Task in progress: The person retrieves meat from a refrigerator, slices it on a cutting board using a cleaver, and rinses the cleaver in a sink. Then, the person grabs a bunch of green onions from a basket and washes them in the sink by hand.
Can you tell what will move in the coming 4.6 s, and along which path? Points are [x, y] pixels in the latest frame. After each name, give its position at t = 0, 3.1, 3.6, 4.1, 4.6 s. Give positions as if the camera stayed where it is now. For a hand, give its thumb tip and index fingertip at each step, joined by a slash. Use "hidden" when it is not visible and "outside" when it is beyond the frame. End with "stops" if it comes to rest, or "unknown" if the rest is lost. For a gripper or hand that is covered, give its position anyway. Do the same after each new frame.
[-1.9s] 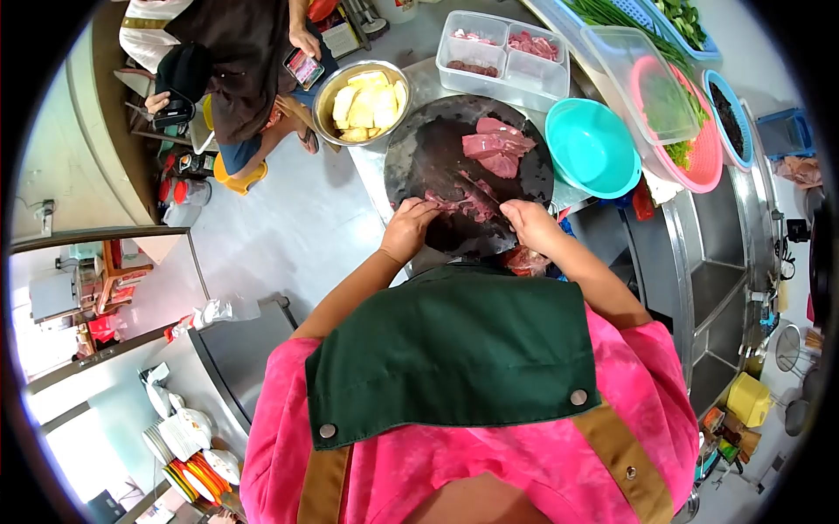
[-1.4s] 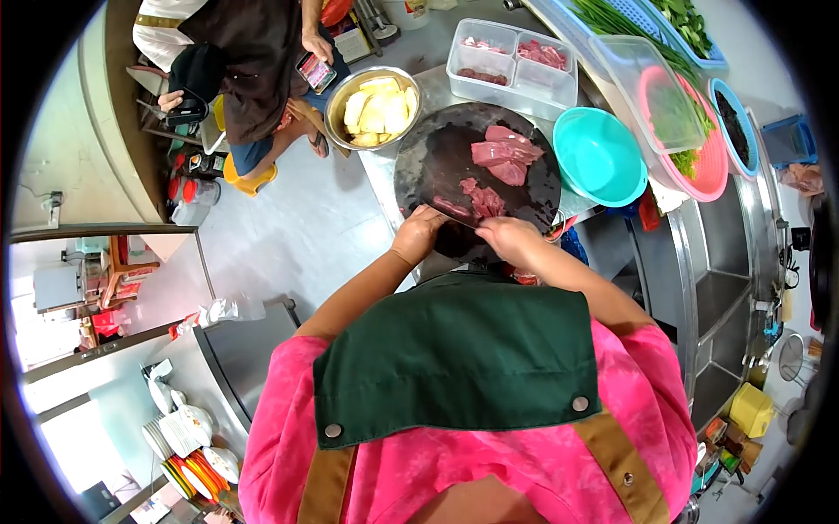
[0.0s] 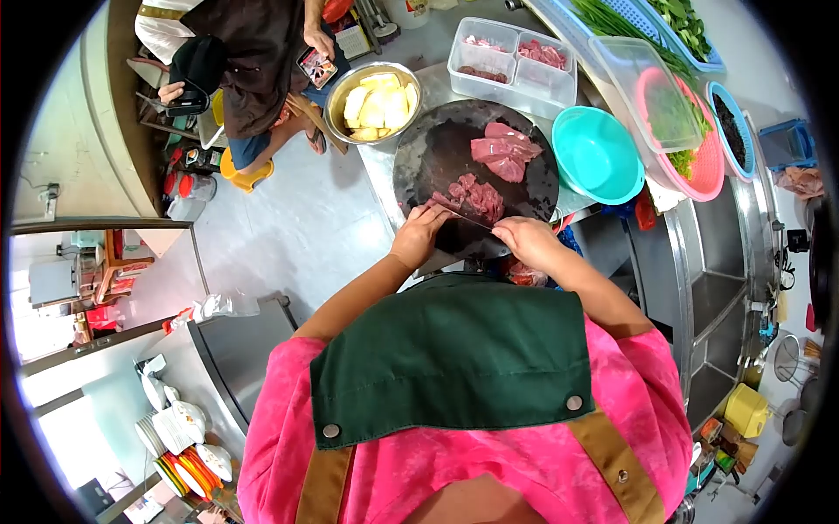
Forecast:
left hand: [435, 229]/[451, 213] [447, 226]/[445, 216] [441, 219]/[433, 213] [446, 208]/[439, 200] [438, 227]/[444, 216]

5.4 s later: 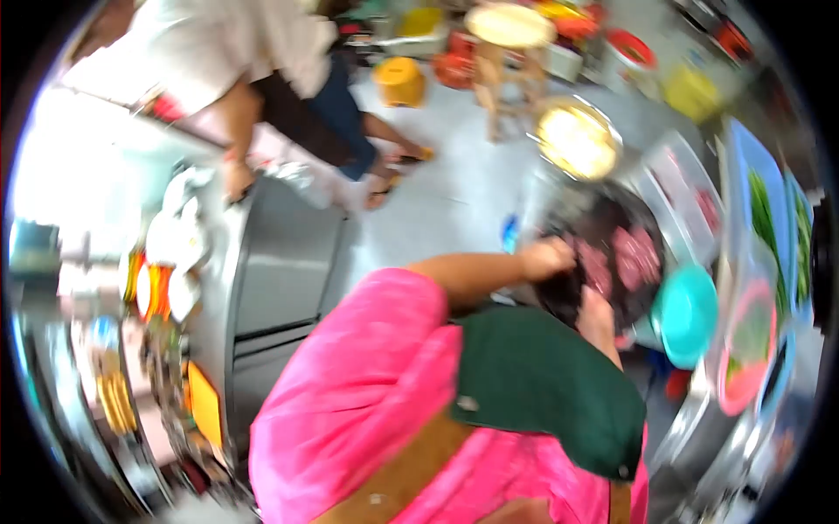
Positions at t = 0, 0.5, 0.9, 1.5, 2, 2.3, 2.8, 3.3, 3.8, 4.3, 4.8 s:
cleaver with black handle: [578, 270] [587, 279] [571, 238] [579, 270] [587, 278] [583, 278] [573, 264] [586, 288] [585, 289] [579, 275] [573, 271]
right hand: [586, 289]/[581, 293] [601, 309]/[593, 318] [584, 255]/[583, 265] [597, 289]/[594, 301] [602, 299]/[598, 314] [605, 300]/[599, 317] [588, 285]/[584, 292] [608, 308]/[594, 330] [608, 306]/[596, 329] [600, 290]/[589, 312] [589, 269]/[583, 289]

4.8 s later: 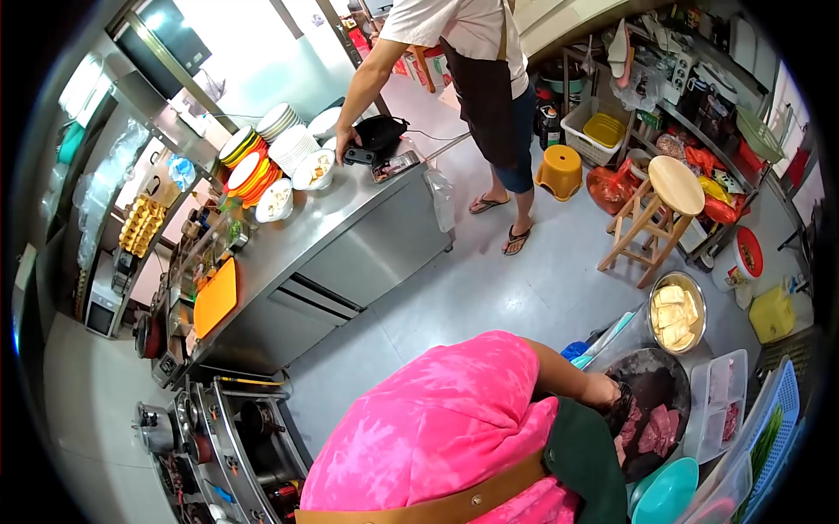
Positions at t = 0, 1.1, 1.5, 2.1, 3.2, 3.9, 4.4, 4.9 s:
cleaver with black handle: [619, 411] [650, 418] [650, 414] [611, 486] [699, 474] [644, 523] [647, 481] [634, 422]
batch of thin meat slices: [629, 423] [624, 409] [623, 416] [621, 427] [720, 438] [701, 434] stops
long chunk of red meat: [659, 428] [659, 428] [659, 428] [659, 428] [659, 428] [657, 431] [633, 396] [608, 395]
left hand: [603, 409]/[603, 404] [623, 405]/[624, 402] [658, 377]/[662, 403] [589, 440]/[633, 420] [726, 447]/[725, 445] [648, 432]/[662, 425] [624, 412]/[627, 398] [624, 404]/[628, 402]
right hand: [631, 416]/[615, 430] [650, 435]/[632, 442] [654, 441]/[632, 448] [595, 504]/[585, 503] [681, 485]/[676, 484] outside [618, 498]/[618, 496] [610, 450]/[622, 442]

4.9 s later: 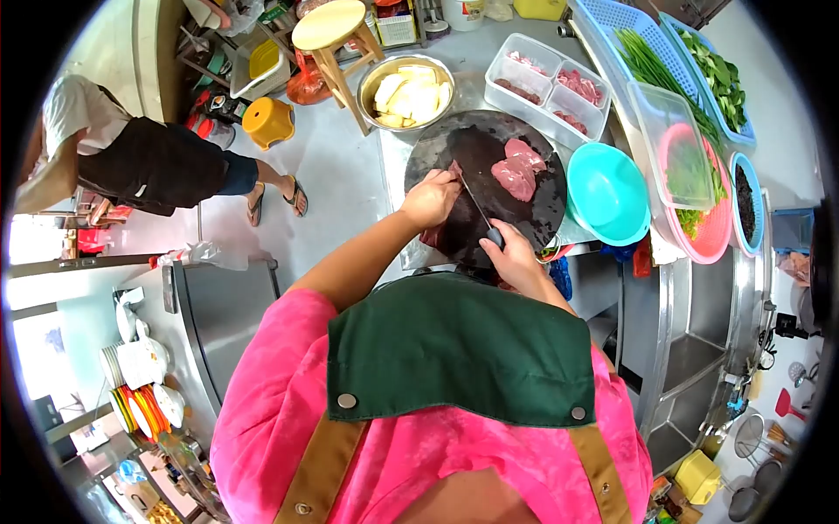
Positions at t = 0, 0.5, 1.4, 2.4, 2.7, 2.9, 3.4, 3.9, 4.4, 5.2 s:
cleaver with black handle: [473, 199] [455, 192] [485, 204] [438, 167] [484, 202] [465, 196] [459, 201] [490, 190] [445, 182] [446, 184]
long chunk of red meat: [439, 207] [434, 222] [439, 222] [433, 226] stops
small meat trimming: hidden [452, 172] [452, 172] [452, 172] [482, 196] [479, 190] stops
right hand: [486, 242]/[492, 222] [466, 222]/[476, 210] [498, 229]/[500, 231] [453, 197]/[464, 193] [494, 229]/[500, 224] [486, 223]/[491, 218] [470, 226]/[480, 222] [496, 218]/[497, 222] [455, 211]/[465, 210] [459, 204]/[465, 209]

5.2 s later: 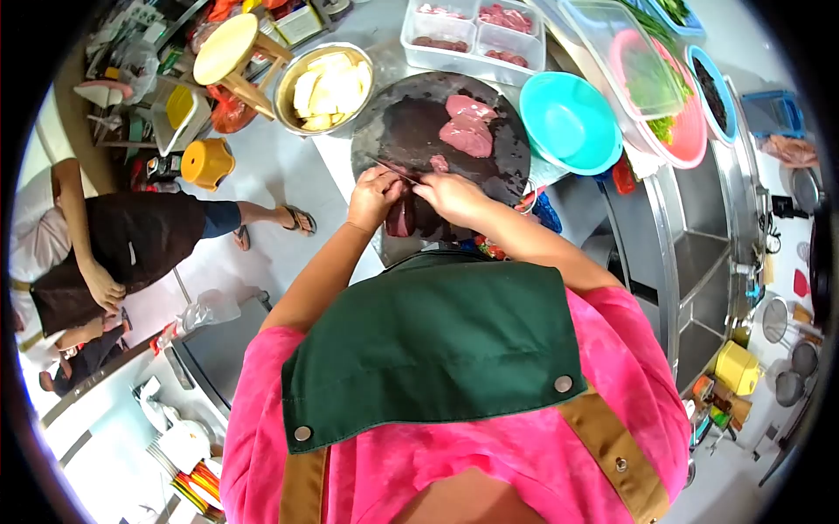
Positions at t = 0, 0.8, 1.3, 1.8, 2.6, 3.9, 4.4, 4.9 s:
cleaver with black handle: [396, 170] [464, 171] [468, 168] [486, 193] [474, 199] [769, 275] [765, 231] [729, 273]
long chunk of red meat: [400, 212] [394, 206] [409, 126] [402, 122] stops
small meat trimming: [439, 162] [449, 156] [448, 147] [448, 140] [457, 164] hidden hidden hidden
left hand: [399, 186]/[397, 177] [390, 189]/[373, 179] [412, 118]/[412, 110] [447, 145]/[453, 141] [460, 171]/[460, 154] [690, 217]/[688, 218] [698, 219]/[699, 225] [692, 227]/[690, 216]
right hand: [417, 188]/[425, 188] [484, 196]/[486, 195] [494, 211]/[498, 187] [509, 244]/[504, 217] [487, 231]/[482, 227] [753, 285]/[755, 282] [753, 252]/[753, 247] [721, 277]/[719, 280]

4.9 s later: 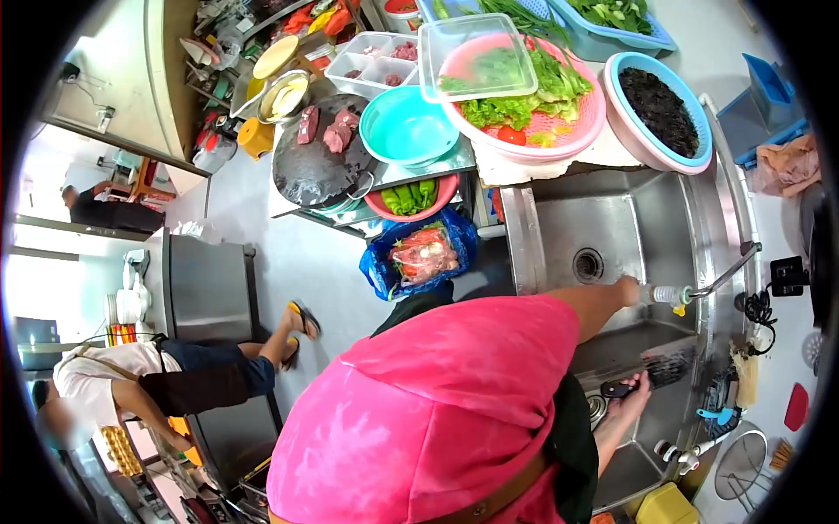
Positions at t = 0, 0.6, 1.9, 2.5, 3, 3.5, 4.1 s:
cleaver with black handle: [666, 367] [625, 315] [646, 290] [647, 316] [634, 335] [617, 284] [638, 278]
left hand: [638, 301]/[641, 288] [623, 292]/[620, 291] [624, 290]/[620, 298] [624, 304]/[621, 308] [636, 280]/[634, 278] [618, 286]/[617, 295] [626, 286]/[617, 300]
right hand: [648, 370]/[644, 373] [620, 326]/[618, 333] [639, 316]/[623, 319] [641, 335]/[628, 334] [629, 363]/[617, 363] [601, 340]/[618, 331] [614, 324]/[611, 318]

